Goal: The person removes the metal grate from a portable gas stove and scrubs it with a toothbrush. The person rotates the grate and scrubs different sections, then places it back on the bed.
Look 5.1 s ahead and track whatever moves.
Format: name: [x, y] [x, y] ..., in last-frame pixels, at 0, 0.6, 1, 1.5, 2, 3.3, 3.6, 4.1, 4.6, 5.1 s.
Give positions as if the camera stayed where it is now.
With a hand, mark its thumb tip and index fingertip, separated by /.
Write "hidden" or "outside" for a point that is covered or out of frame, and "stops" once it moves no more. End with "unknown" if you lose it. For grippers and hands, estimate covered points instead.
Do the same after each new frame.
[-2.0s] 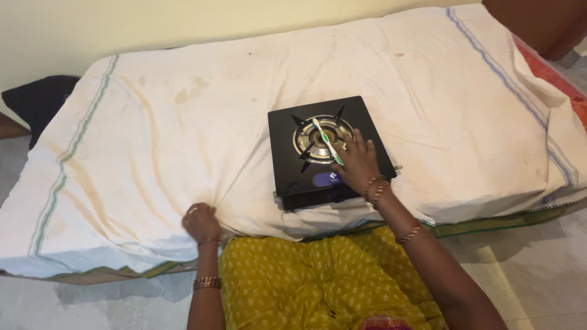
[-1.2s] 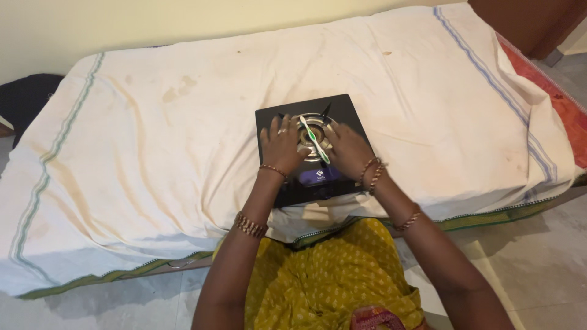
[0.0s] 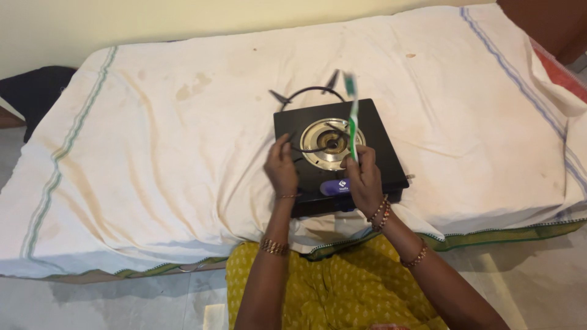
black portable gas stove: [338, 154] [338, 154] [337, 158] [352, 144] [368, 146] [366, 137] stops
black metal ring grate: [314, 119] [236, 179] [233, 183] [233, 183] [233, 183] [225, 169] [213, 164] [266, 173] stops
green and white toothbrush: [353, 121] [375, 140] [393, 132] [407, 113] [425, 121] [309, 218] [313, 209] [313, 198] [324, 196] [323, 192]
left hand: [285, 146]/[284, 138] [230, 196]/[218, 193] [283, 180]/[285, 181] [298, 156]/[292, 156] [309, 152]/[312, 155] [245, 179]/[244, 178] [205, 156]/[206, 158] [237, 176]/[239, 184] [181, 202]/[170, 202] [155, 232]/[158, 243]
right hand: [347, 160]/[348, 153] [374, 169]/[373, 160] [391, 151]/[388, 146] [401, 135]/[401, 127] [421, 141]/[426, 132] [319, 224]/[310, 210] [319, 220]/[315, 205] [321, 216]/[317, 204] [326, 211]/[321, 200] [325, 211]/[319, 199]

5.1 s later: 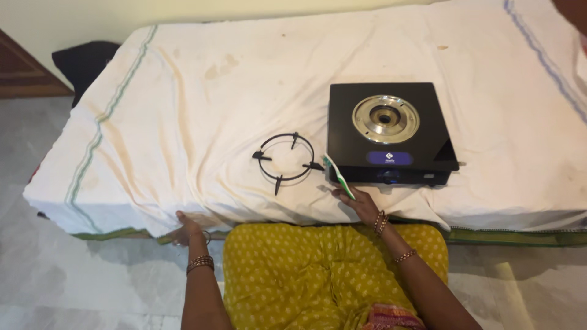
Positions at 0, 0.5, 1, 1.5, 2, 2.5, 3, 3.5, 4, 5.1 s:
green and white toothbrush: [341, 180] [335, 183] [324, 177] [313, 198] [302, 195] [265, 188] [276, 189] [279, 189] [290, 185] [299, 178]
left hand: [180, 209]/[181, 220] [155, 247]/[157, 255] [252, 192]/[238, 177] [283, 194]/[278, 188] [287, 191]/[281, 185] [271, 192]/[266, 181] [280, 198]/[273, 180] [282, 198]/[275, 180] [292, 199]/[286, 179] [299, 193]/[294, 173]
right hand: [342, 198]/[337, 187] [340, 197]/[337, 186] [335, 191]/[337, 188] [326, 208]/[325, 198] [308, 206]/[306, 198] [306, 189]/[300, 172] [293, 180]/[296, 160] [305, 173]/[307, 154] stops

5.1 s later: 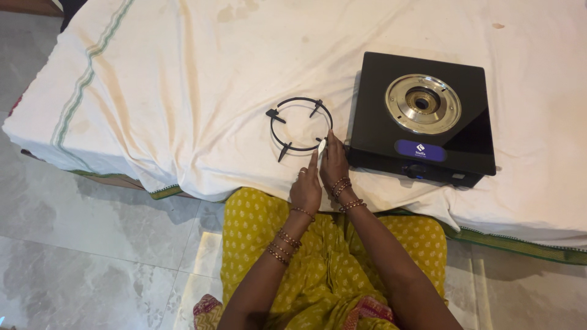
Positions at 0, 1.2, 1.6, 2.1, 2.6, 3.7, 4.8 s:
green and white toothbrush: [317, 157] [301, 159] [302, 159] [285, 159] [290, 177] [262, 158] [275, 167]
left hand: [314, 172]/[313, 150] [294, 177]/[296, 153] [296, 175]/[297, 152] [285, 176]/[283, 154] [286, 188]/[294, 168] [265, 166]/[263, 150] [275, 175]/[277, 161]
right hand: [325, 150]/[332, 131] [327, 150]/[333, 130] [326, 151]/[332, 131] [325, 152]/[329, 131] [325, 152]/[329, 131] [327, 154]/[329, 132] [319, 165]/[318, 143]

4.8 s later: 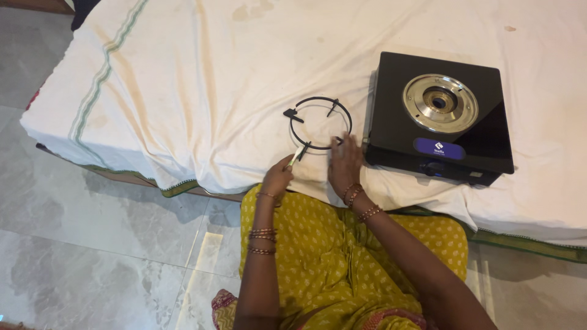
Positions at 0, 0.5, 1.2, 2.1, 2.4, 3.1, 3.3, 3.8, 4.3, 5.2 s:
green and white toothbrush: [291, 162] [290, 154] [296, 151] [304, 176] [300, 175] [287, 145] [284, 135] [280, 139] [275, 145] [272, 142]
left hand: [290, 170]/[293, 157] [288, 160]/[291, 144] [295, 163]/[294, 145] [305, 181]/[301, 163] [300, 180]/[301, 164] [285, 151]/[290, 135] [282, 140]/[288, 126] [282, 139]/[291, 130] [277, 144]/[282, 136] [272, 141]/[277, 133]

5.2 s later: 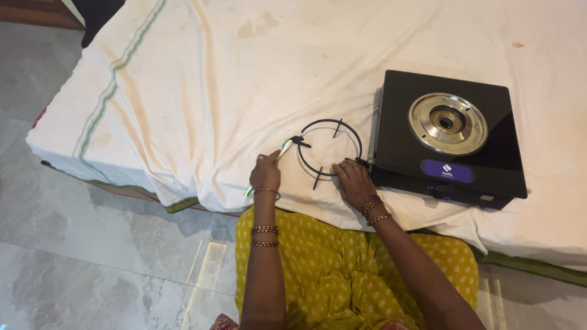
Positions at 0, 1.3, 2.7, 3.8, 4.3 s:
green and white toothbrush: [274, 160] [285, 154] [308, 192] [311, 199] [314, 201]
left hand: [274, 160]/[279, 151] [284, 158]/[285, 147] [307, 198]/[305, 184] [305, 190]/[304, 177] [310, 197]/[307, 182]

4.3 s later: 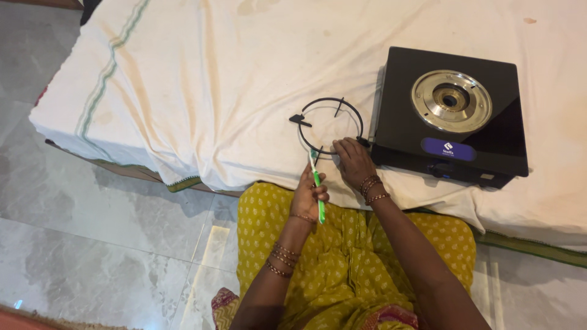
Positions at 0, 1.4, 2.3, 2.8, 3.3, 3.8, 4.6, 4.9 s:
green and white toothbrush: [317, 182] [308, 169] [301, 156] [302, 155] [306, 152] [307, 154] [307, 149] [330, 158]
left hand: [314, 178]/[310, 163] [308, 174]/[302, 158] [303, 162]/[297, 147] [303, 161]/[298, 142] [307, 163]/[304, 143] [307, 164]/[306, 145] [306, 162]/[307, 143] [327, 170]/[330, 150]
right hand: [343, 162]/[335, 143] [343, 162]/[335, 144] [341, 155]/[333, 140] [346, 141]/[330, 132] [354, 141]/[353, 137] [352, 144]/[353, 138] [359, 139]/[356, 134] [354, 144]/[356, 140]

